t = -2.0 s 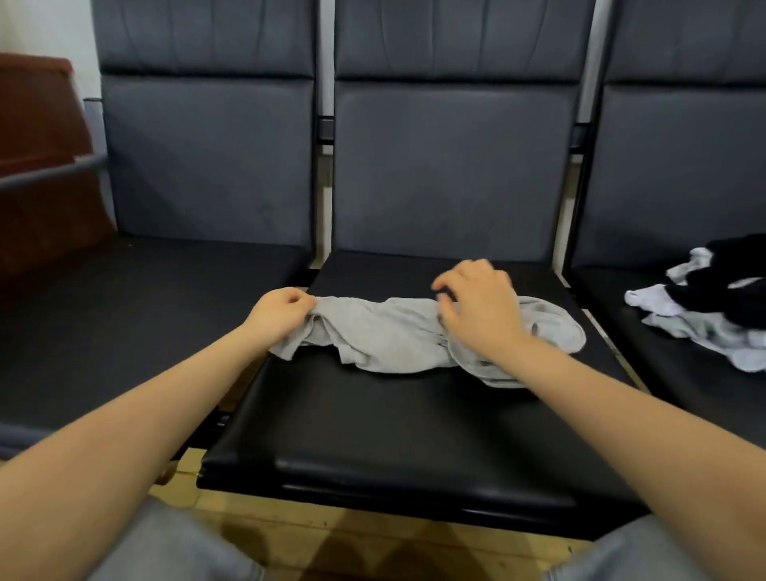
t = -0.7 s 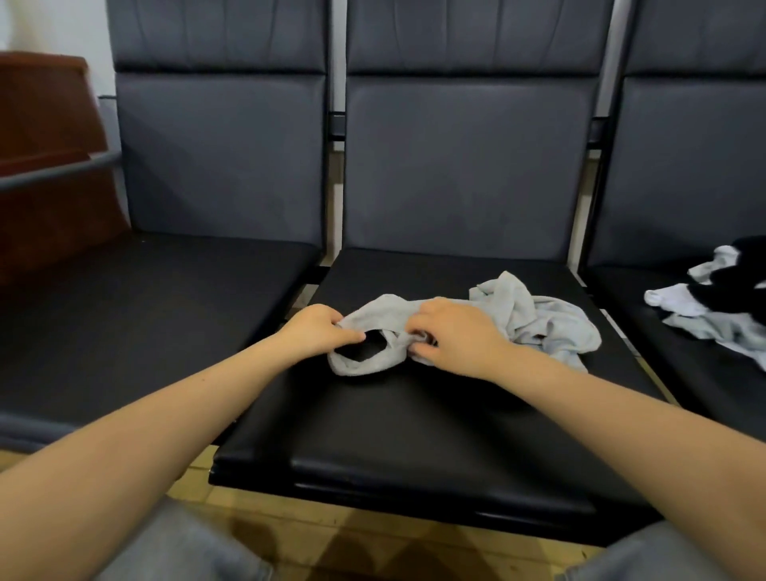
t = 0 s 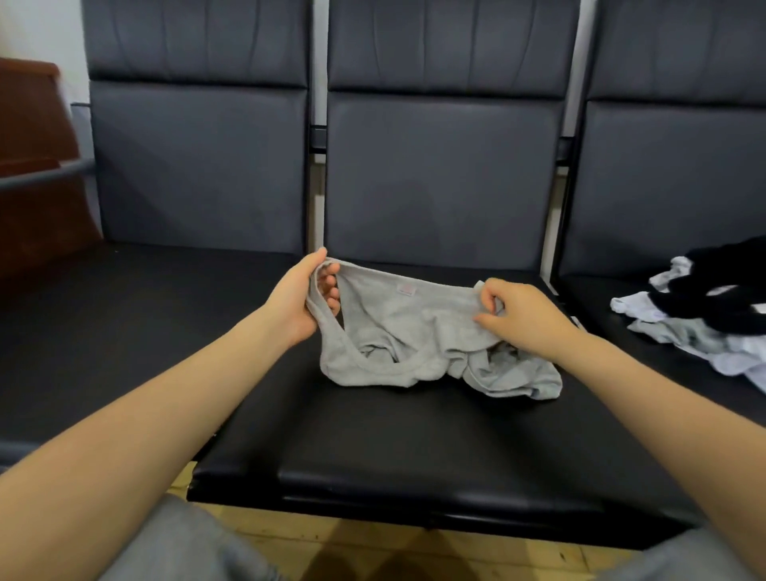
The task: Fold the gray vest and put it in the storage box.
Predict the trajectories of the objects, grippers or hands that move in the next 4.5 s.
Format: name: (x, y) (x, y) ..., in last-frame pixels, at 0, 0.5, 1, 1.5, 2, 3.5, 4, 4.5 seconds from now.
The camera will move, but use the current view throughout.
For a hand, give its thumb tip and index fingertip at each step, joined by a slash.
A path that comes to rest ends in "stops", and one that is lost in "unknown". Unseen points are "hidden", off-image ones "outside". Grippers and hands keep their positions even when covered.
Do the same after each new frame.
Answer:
gray vest: (431, 335) (435, 339) (435, 337) (438, 330) (453, 218) (439, 361) (440, 407) (449, 424)
left hand: (328, 250)/(336, 271) (341, 270)/(357, 284) (344, 279)/(357, 284) (352, 266)/(359, 265) outside/(321, 10) (383, 236)/(372, 240) (388, 259)/(363, 273) (350, 351)/(332, 374)
right hand: (476, 315)/(491, 312) (496, 293)/(509, 308) (502, 299)/(492, 300) (497, 275)/(486, 283) outside (505, 262)/(501, 256) (514, 275)/(528, 280) (547, 373)/(578, 378)

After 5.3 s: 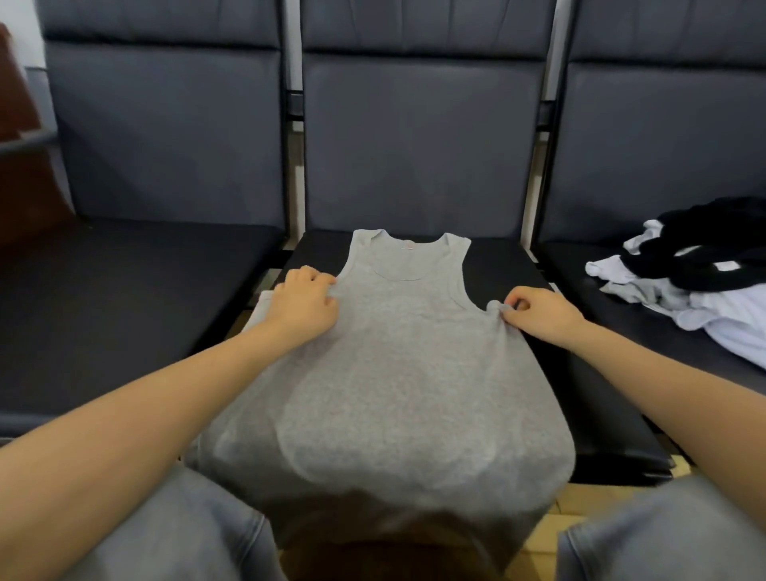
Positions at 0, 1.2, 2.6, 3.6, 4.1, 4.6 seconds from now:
gray vest: (395, 377) (410, 363) (406, 401) (413, 337) (410, 353) (406, 338)
left hand: (330, 296)/(329, 272) (371, 215)/(368, 222) (349, 302)/(328, 267) (367, 233)/(351, 218) (379, 251)/(378, 245) (392, 414)/(381, 409)
right hand: (500, 305)/(509, 313) (447, 231)/(453, 237) (471, 306)/(489, 294) (459, 229)/(475, 221) (439, 265)/(440, 257) (424, 451)/(429, 411)

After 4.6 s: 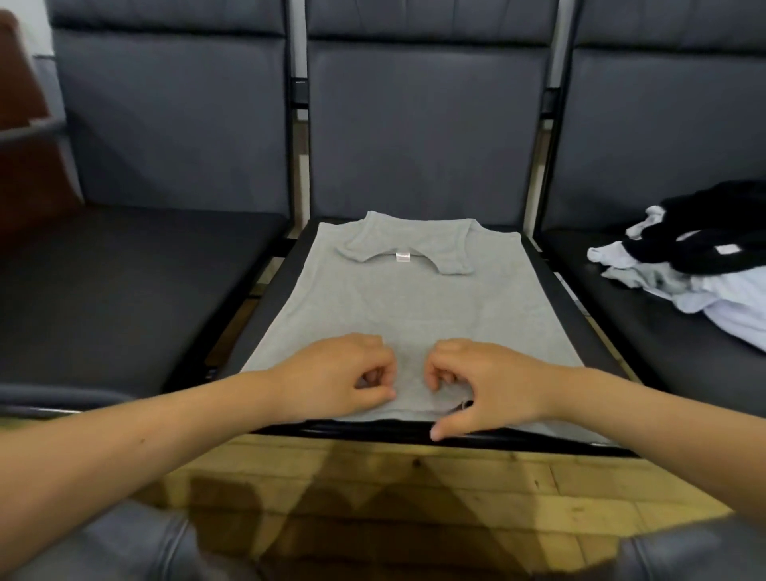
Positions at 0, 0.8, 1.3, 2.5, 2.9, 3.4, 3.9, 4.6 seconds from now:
gray vest: (409, 317) (408, 291) (425, 282) (432, 293) (436, 276) (435, 277) (440, 274) (449, 288)
left hand: (396, 390)/(385, 386) (343, 278)/(348, 281) (306, 258)/(316, 269) (300, 224)/(308, 230) (328, 189)/(329, 205) (358, 216)/(334, 208) (379, 292)/(372, 274) (381, 291)/(364, 287)
right hand: (427, 425)/(432, 388) (510, 302)/(497, 307) (564, 278)/(565, 281) (559, 249)/(570, 270) (540, 221)/(538, 233) (533, 251)/(556, 267) (554, 273)/(560, 291) (525, 284)/(552, 291)

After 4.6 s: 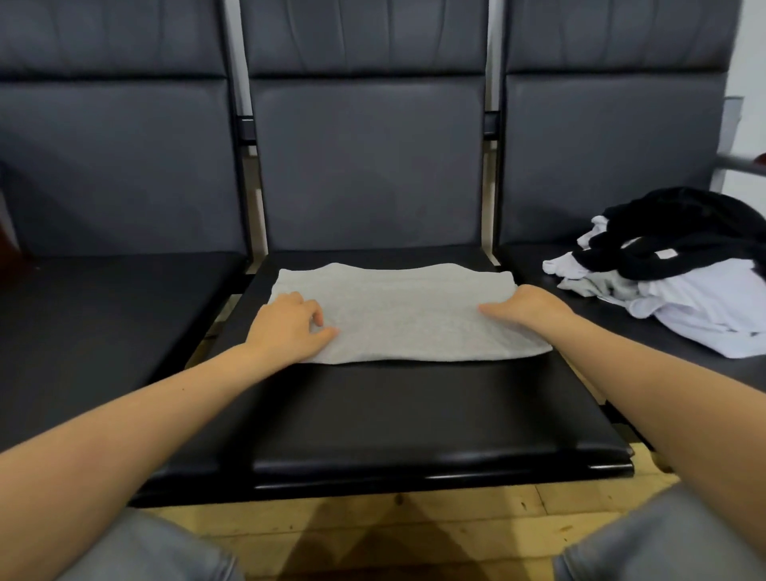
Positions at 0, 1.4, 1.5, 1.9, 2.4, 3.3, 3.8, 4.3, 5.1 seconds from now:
gray vest: (407, 314) (354, 312) (354, 312) (359, 314) (348, 314) (349, 322) (335, 323) (349, 302) (271, 223)
left hand: (337, 324)/(320, 320) (327, 299)/(305, 318) (344, 293)/(317, 304) (341, 275)/(342, 281) (323, 303)/(322, 254) (329, 295)/(324, 319) (305, 300)/(292, 319) (312, 273)/(333, 296) (251, 196)/(272, 197)
right hand: (481, 303)/(509, 307) (409, 289)/(421, 303) (400, 295)/(423, 312) (397, 288)/(425, 306) (385, 296)/(395, 298) (353, 268)/(348, 273) (336, 319)/(369, 320) (348, 282)/(348, 266) (312, 258)/(297, 279)

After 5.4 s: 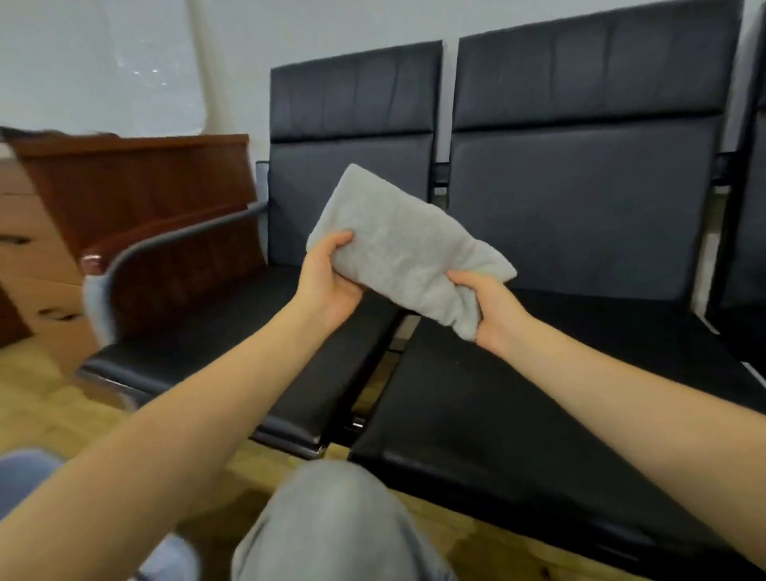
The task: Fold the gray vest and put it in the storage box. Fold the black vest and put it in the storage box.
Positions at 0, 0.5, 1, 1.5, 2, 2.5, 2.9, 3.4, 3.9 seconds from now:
gray vest: (405, 249) (74, 450) outside outside outside hidden hidden hidden hidden
left hand: (367, 235)/(363, 221) (72, 419)/(103, 423) outside outside (128, 329)/(143, 353) (654, 304)/(662, 320) outside outside outside
right hand: (444, 274)/(437, 269) (197, 389)/(215, 381) outside/(87, 538) outside (215, 329)/(224, 349) outside outside outside outside

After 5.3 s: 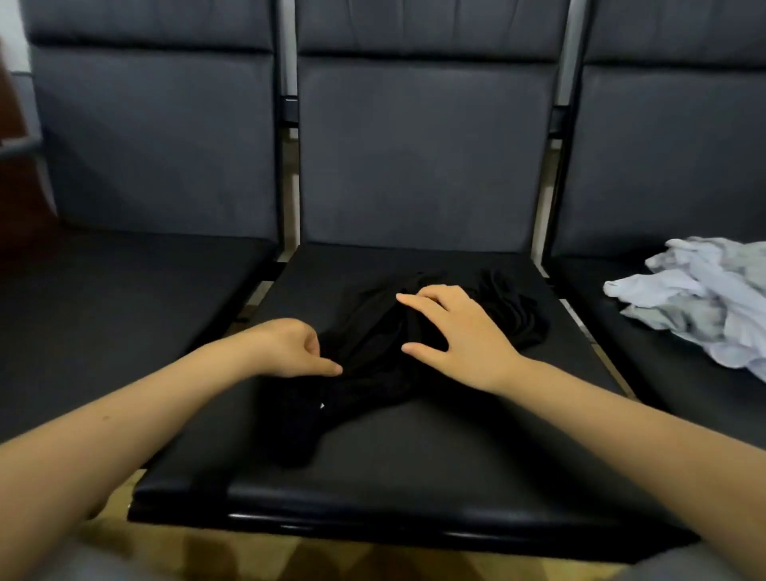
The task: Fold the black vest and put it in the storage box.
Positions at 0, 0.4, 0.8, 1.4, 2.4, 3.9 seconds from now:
black vest: (389, 347) (400, 338) (441, 383) (457, 369) (475, 375) (463, 369)
left hand: (343, 361)/(310, 364) (318, 281)/(319, 278) (259, 287)/(264, 300) (334, 333)/(322, 373) (349, 264)/(361, 295) (349, 252)/(351, 260)
right hand: (403, 344)/(400, 294) (419, 345)/(434, 325) (353, 270)/(364, 278) (381, 234)/(397, 240) (487, 285)/(485, 300) (501, 266)/(489, 273)

